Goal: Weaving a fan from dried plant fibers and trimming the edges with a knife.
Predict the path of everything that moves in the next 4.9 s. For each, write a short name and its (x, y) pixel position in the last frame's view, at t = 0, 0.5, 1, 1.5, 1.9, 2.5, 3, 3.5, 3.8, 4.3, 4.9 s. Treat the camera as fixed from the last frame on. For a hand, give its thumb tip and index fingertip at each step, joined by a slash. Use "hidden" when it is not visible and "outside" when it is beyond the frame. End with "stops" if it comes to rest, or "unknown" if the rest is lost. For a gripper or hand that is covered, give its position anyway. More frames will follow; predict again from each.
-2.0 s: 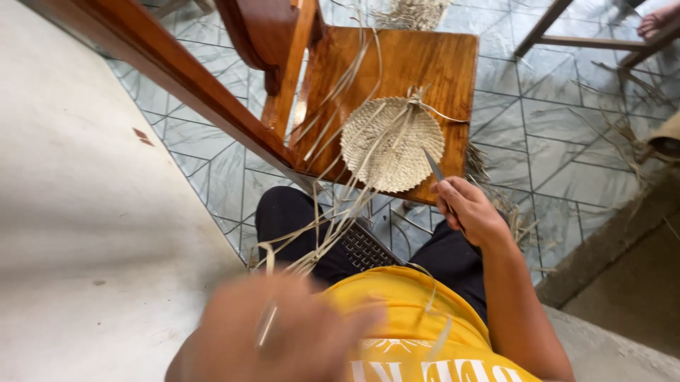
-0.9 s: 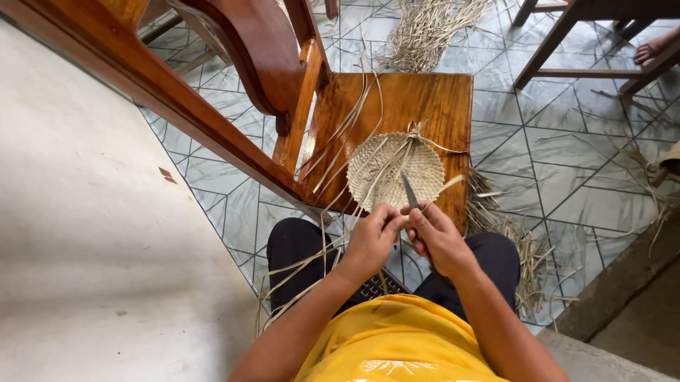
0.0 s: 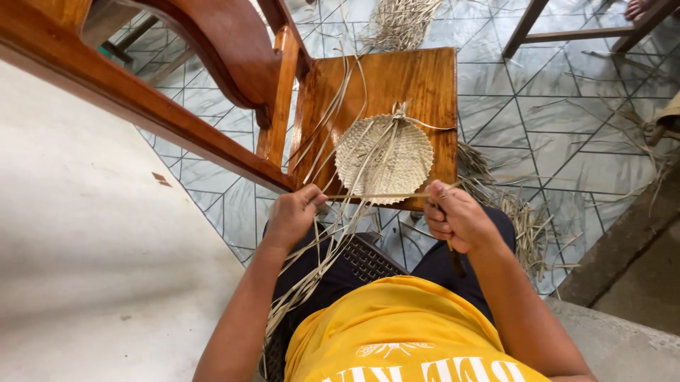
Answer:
knife with black handle: (447, 231) (434, 220) (385, 209) (473, 204) (391, 213) (451, 213) (394, 214) (427, 214) (463, 217) (480, 213) (395, 223)
dried fiber strip: (367, 196) (314, 205) (375, 207) (393, 173) (377, 211) (390, 194) (383, 221) (361, 217) (351, 212) (278, 187) (376, 224)
left hand: (327, 198)/(323, 204) (319, 190)/(320, 191) (371, 213)/(371, 221) (314, 198)/(312, 204) (372, 211)/(370, 228) (300, 218)/(287, 194) (371, 227)/(382, 235) (311, 228)/(323, 236) (280, 228)/(287, 239) (270, 197)/(275, 195) (365, 232)/(369, 239)
right hand: (438, 176)/(433, 197) (424, 189)/(426, 201) (384, 203)/(386, 215) (486, 144)/(483, 164) (391, 197)/(394, 214) (443, 164)/(443, 180) (394, 208)/(395, 222) (421, 189)/(423, 205) (457, 174)/(454, 192) (477, 200)/(473, 206) (394, 204)/(396, 224)

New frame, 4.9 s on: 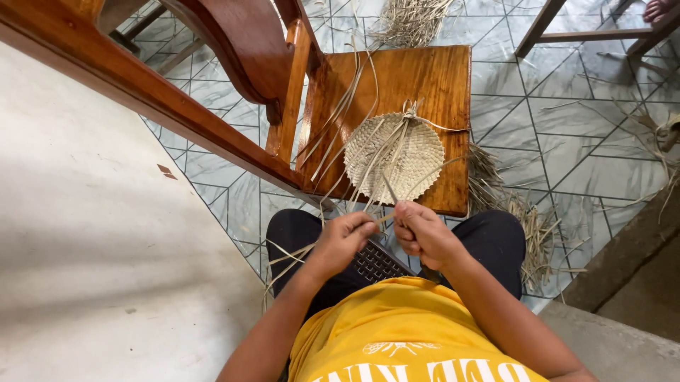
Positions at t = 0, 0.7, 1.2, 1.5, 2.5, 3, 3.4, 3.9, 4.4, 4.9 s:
knife with black handle: (404, 218) (550, 211) (398, 234) (422, 213) (466, 208) (444, 230) (392, 213) (456, 199) (507, 206) (495, 209)
dried fiber strip: (385, 219) (292, 188) (376, 207) (383, 203) (323, 197) (363, 209) (375, 215) (371, 208) (323, 223) (326, 74)
left hand: (373, 226)/(377, 233) (275, 209)/(280, 213) (362, 210)/(368, 209) (359, 215)/(360, 217) (317, 201)/(320, 209) (364, 222)/(364, 228) (368, 222)/(370, 227) (326, 228)/(327, 231) (306, 233)/(305, 237) (322, 81)/(327, 82)
right hand: (402, 198)/(404, 219) (590, 150)/(571, 174) (389, 202)/(390, 222) (415, 180)/(417, 206) (459, 194)/(461, 208) (447, 163)/(443, 189) (393, 213)/(395, 226) (457, 158)/(456, 185) (521, 151)/(512, 170) (490, 176)/(481, 174)

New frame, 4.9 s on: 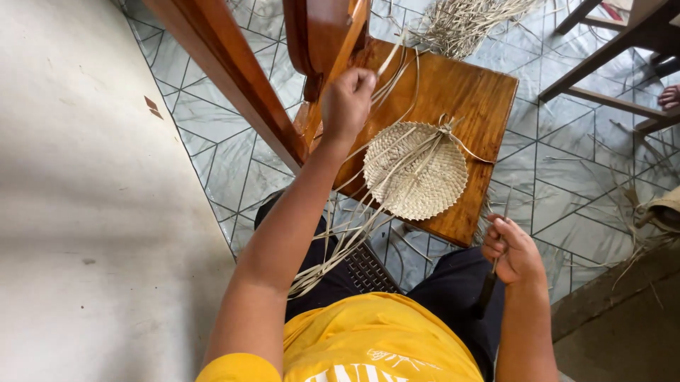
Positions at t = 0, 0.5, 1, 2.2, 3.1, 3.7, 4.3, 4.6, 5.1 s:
knife with black handle: (496, 255) (469, 249) (468, 242) (405, 224) (358, 209) (353, 247) (439, 250) (446, 256) (457, 254)
dried fiber strip: (379, 72) (364, 118) (351, 127) (340, 159) (336, 198) (346, 183) (346, 149) (346, 149) (341, 128)
left hand: (373, 79)/(377, 82) (352, 137)/(354, 137) (331, 155)/(332, 137) (314, 188)/(319, 193) (312, 212)/(316, 212) (222, 195)/(228, 193) (202, 161)/(155, 133) (332, 193)/(328, 192) (322, 163)/(320, 168)
right hand: (501, 222)/(492, 217) (456, 230)/(453, 220) (459, 230)/(451, 231) (398, 219)/(399, 225) (348, 185)/(347, 196) (337, 217)/(341, 236) (436, 227)/(430, 240) (443, 230)/(436, 236) (455, 226)/(447, 232)

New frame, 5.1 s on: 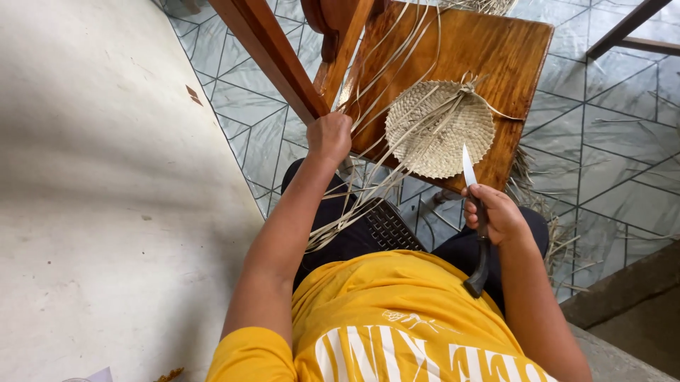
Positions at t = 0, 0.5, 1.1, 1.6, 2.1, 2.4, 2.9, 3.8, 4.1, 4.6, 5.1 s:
knife with black handle: (478, 212) (473, 213) (464, 195) (516, 189) (525, 185) (496, 221) (527, 191) (442, 197) (448, 213) (514, 224) (615, 247)
dried fiber strip: hidden (372, 142) (422, 162) (437, 193) (374, 119) (469, 219) (454, 204) (424, 192) (430, 205) (442, 189) (245, 172)
left hand: (344, 129)/(343, 135) (363, 147)/(353, 163) (417, 169)/(418, 168) (382, 248)/(392, 238) (330, 203)/(336, 167) (469, 242)/(459, 228) (407, 226)/(411, 236) (420, 199)/(413, 200) (418, 213)/(426, 213) (341, 194)/(357, 192) (238, 182)/(241, 173)
right hand: (475, 184)/(468, 191) (470, 187)/(463, 188) (463, 175)/(450, 173) (523, 158)/(516, 159) (520, 166)/(513, 174) (488, 212)/(475, 219) (527, 161)/(502, 166) (439, 181)/(433, 193) (451, 186)/(445, 210) (542, 175)/(525, 202) outside

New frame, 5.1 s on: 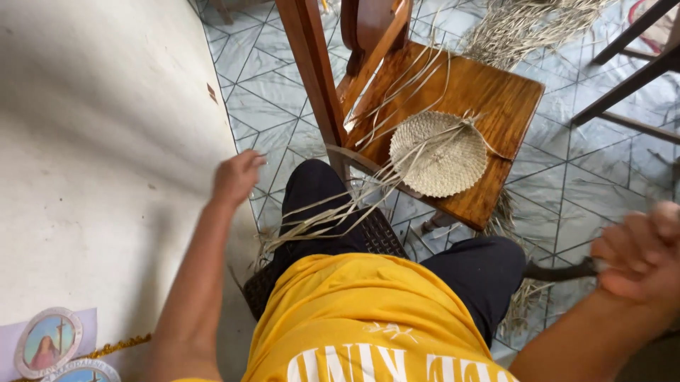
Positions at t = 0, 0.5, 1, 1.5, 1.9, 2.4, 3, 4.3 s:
knife with black handle: (595, 265) (429, 213) (452, 221) (516, 216) (440, 223) (474, 210) (446, 211) (427, 213)
dried fiber strip: (266, 157) (419, 215) (403, 202) (398, 184) (367, 175) (424, 200) (413, 202) (400, 191)
left hand: (258, 164)/(262, 158) (410, 214)/(412, 220) (358, 202)/(356, 209) (293, 177)/(290, 182) (363, 166)/(365, 169) (393, 210)/(390, 219) (389, 204)/(385, 211) (387, 204)/(390, 210)
right hand: (676, 231)/(668, 232) (429, 206)/(427, 225) (459, 197)/(450, 217) (545, 187)/(523, 209) (431, 216)/(442, 237) (480, 189)/(468, 201) (452, 196)/(446, 216) (421, 216)/(422, 230)

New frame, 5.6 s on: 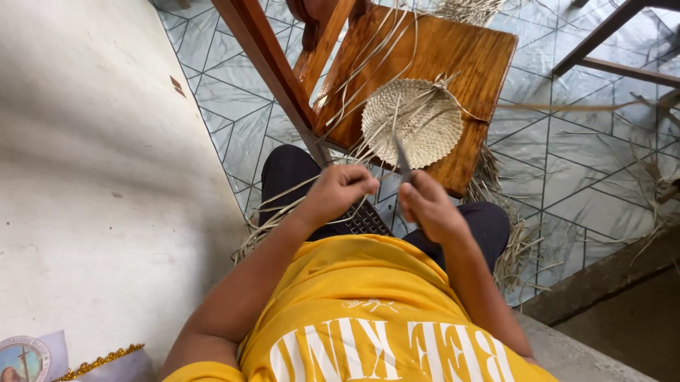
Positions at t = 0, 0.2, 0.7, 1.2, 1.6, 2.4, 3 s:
knife with black handle: (409, 185) (421, 183) (400, 182) (461, 187) (409, 186) (407, 189) (438, 196)
dried fiber strip: (380, 183) (387, 183) (391, 186) (398, 173) (400, 187) (399, 196) (389, 169)
left hand: (373, 185)/(374, 193) (372, 194)/(370, 201) (377, 185)/(381, 181) (340, 172)/(342, 176) (386, 181)/(389, 184) (396, 191)/(393, 209) (366, 175)/(359, 151)
right hand: (403, 183)/(402, 188) (424, 164)/(417, 184) (399, 177)/(396, 194) (481, 152)/(465, 179) (411, 175)/(410, 190) (412, 175)/(409, 194) (439, 162)/(436, 184)

